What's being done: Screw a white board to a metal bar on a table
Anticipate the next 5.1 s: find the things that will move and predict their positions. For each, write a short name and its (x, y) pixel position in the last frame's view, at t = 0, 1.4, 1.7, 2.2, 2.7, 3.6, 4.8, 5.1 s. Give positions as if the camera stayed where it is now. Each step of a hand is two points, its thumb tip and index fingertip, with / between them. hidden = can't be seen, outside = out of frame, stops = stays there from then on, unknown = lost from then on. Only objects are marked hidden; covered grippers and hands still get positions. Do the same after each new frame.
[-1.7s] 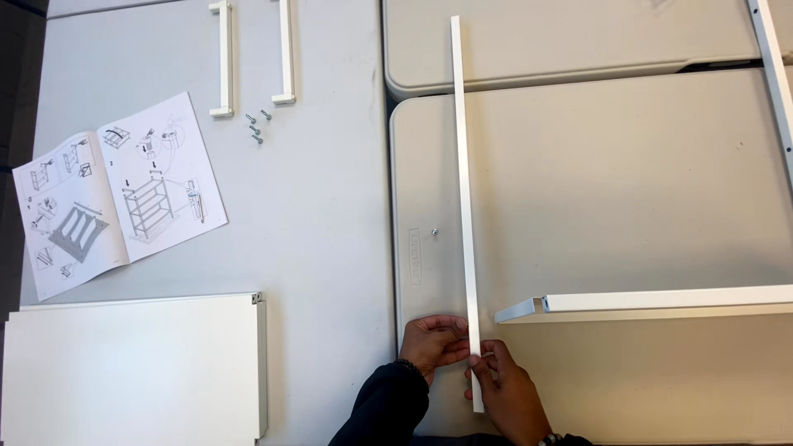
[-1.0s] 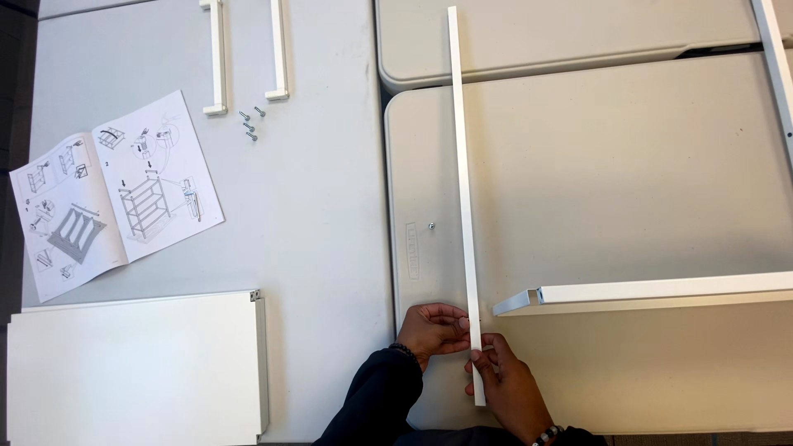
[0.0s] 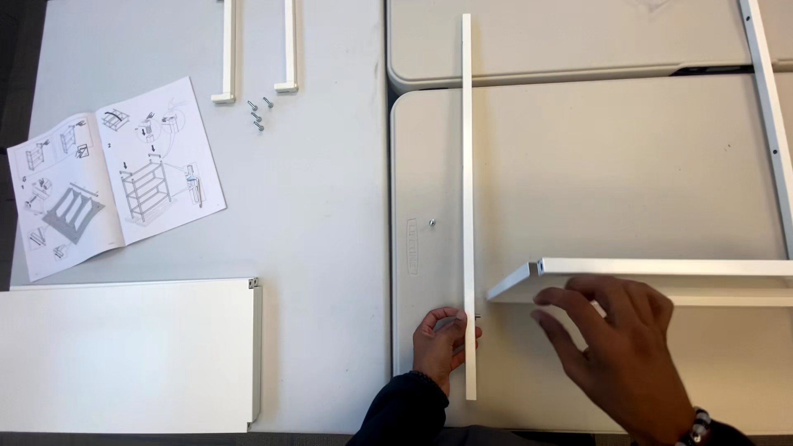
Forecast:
long white metal bar: (468, 207) (477, 192) (478, 193) stops
white shelf board: (663, 279) (669, 328) (671, 337) (683, 348) (696, 356) (711, 354) (718, 351) (722, 352)
left hand: (467, 315)/(461, 314) (492, 325)/(479, 307) (491, 326)/(482, 311) (480, 310)/(478, 309) (480, 307)/(480, 308) (473, 309)/(469, 292) (475, 311)/(475, 297) (477, 310)/(476, 300)
right hand: (540, 318)/(545, 303) (644, 315)/(599, 297) (640, 322)/(595, 308) (635, 335)/(592, 319) (638, 344)/(588, 328) (635, 342)/(590, 327) (638, 345)/(590, 325) (638, 348)/(591, 327)

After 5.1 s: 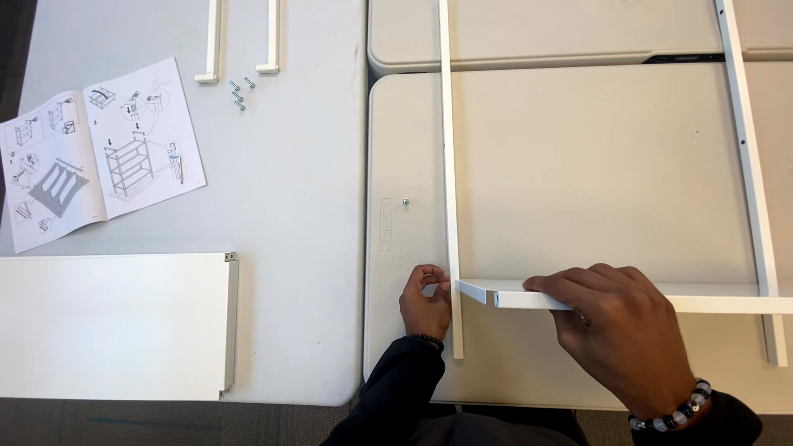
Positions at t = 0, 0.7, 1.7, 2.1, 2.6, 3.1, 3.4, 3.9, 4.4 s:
left hand: (443, 285)/(442, 275) (446, 278)/(438, 269) (448, 277)/(440, 268) (448, 283)/(444, 271) (456, 288)/(449, 272) (454, 284)/(458, 282) (455, 286)/(460, 282) (456, 282)/(458, 287) (450, 281)/(455, 278)
right hand: (577, 307)/(533, 287) (538, 309)/(514, 284) (539, 297)/(502, 283) (540, 299)/(501, 284) (538, 298)/(502, 284) (548, 299)/(505, 284) (544, 299)/(504, 285) (548, 305)/(507, 290) (546, 295)/(506, 283)

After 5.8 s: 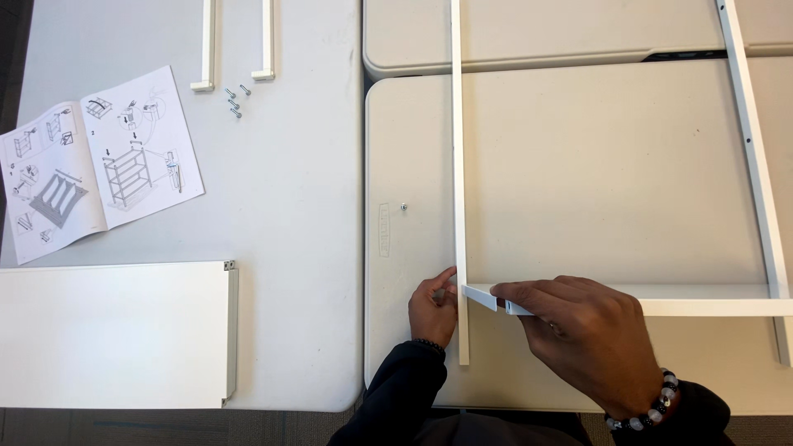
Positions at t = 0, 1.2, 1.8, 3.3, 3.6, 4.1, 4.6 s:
left hand: (452, 289)/(454, 268) (464, 302)/(458, 266) stops

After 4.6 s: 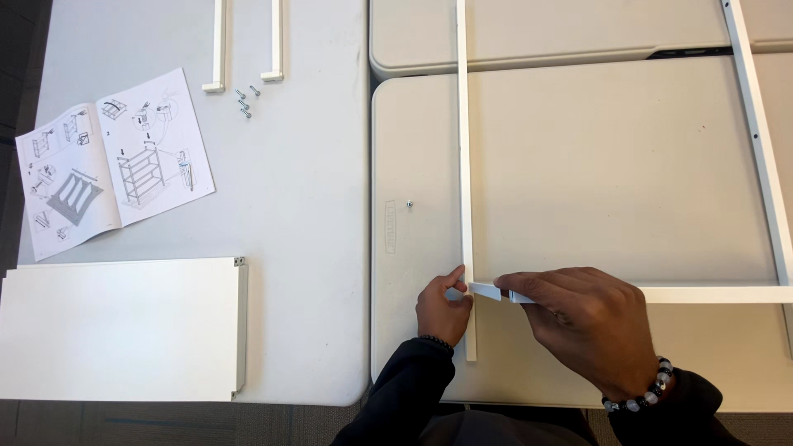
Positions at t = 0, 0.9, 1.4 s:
white shelf board: (646, 294) (635, 265) (616, 264)
left hand: (468, 297)/(462, 270) (460, 288)/(462, 272) (438, 267)/(440, 256)
right hand: (543, 286)/(504, 287) (515, 263)/(505, 250) (463, 287)/(458, 264)

